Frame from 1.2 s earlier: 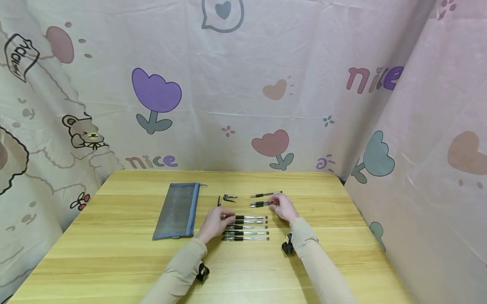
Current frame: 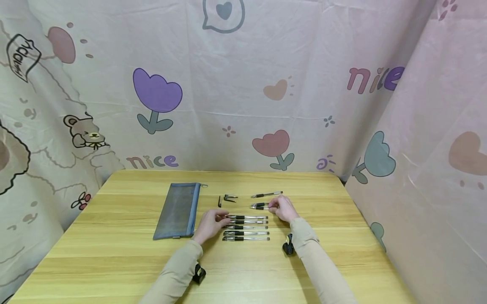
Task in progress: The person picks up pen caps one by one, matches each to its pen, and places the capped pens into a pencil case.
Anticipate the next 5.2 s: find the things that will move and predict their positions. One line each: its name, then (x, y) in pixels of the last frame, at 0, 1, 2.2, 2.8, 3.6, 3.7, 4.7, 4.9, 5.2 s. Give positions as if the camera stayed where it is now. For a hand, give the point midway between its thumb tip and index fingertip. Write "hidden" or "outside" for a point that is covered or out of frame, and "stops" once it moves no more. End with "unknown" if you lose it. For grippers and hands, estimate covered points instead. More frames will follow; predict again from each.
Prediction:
clear pen with black grip: (268, 209) (268, 209) (268, 210) (268, 211) (265, 207) (263, 208) (258, 207) stops
clear pen cap with black clip: (219, 201) (219, 201) (219, 209) (218, 208) (221, 203) (225, 203) (235, 205) stops
left hand: (224, 219) (218, 208) (214, 213) (213, 210) (215, 206) (217, 205) (226, 207) stops
right hand: (264, 211) (264, 213) (264, 215) (265, 215) (261, 211) (259, 210) (254, 211) stops

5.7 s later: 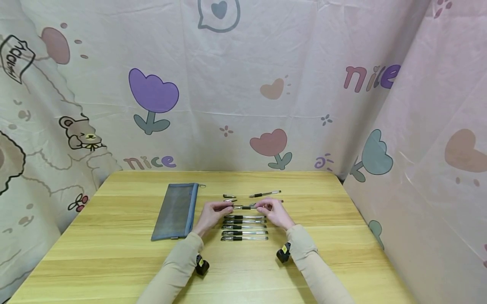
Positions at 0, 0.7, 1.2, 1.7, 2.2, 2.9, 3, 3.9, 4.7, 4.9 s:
right hand: (251, 211) (250, 211) (248, 210) (247, 211) (256, 211) (258, 214) (258, 214) (257, 214) (264, 205) (264, 206)

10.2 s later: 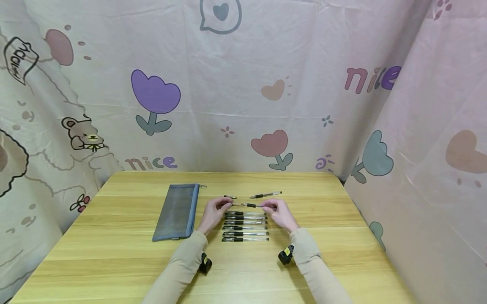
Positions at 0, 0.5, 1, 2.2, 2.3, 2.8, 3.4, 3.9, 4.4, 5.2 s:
clear pen with black grip: (259, 206) (259, 206) (259, 206) (255, 207) (255, 207) (255, 208) (249, 206) stops

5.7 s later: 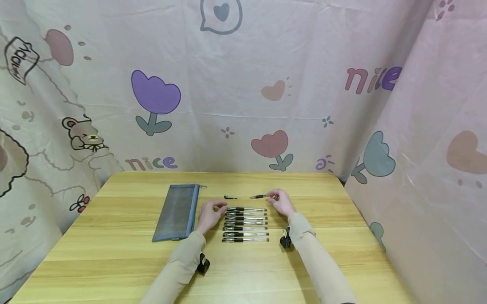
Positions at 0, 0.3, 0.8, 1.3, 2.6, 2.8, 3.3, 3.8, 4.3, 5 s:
left hand: (222, 207) (221, 209) (219, 210) (219, 210) (217, 202) (218, 201) (222, 197) (223, 198) stops

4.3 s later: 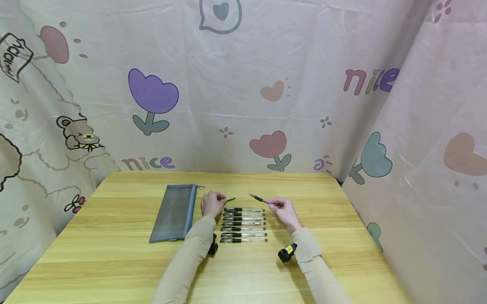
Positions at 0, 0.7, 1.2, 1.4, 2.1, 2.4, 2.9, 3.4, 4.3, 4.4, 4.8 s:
clear pen with black grip: (266, 202) (262, 201) (258, 203) (257, 204) (257, 206) (256, 206) (254, 206) (254, 206) (253, 204) (253, 204) (249, 201)
clear pen cap with black clip: (229, 200) (232, 200) (234, 201) (234, 201) (235, 202) (236, 203) (238, 205) (237, 205) (236, 203) (237, 203) (232, 201)
left hand: (221, 200) (224, 200) (225, 201) (225, 202) (226, 203) (227, 204) (229, 205) (230, 204) (229, 204) (229, 204) (225, 202)
right hand: (263, 206) (260, 206) (257, 207) (256, 208) (255, 209) (255, 209) (253, 210) (252, 210) (251, 207) stops

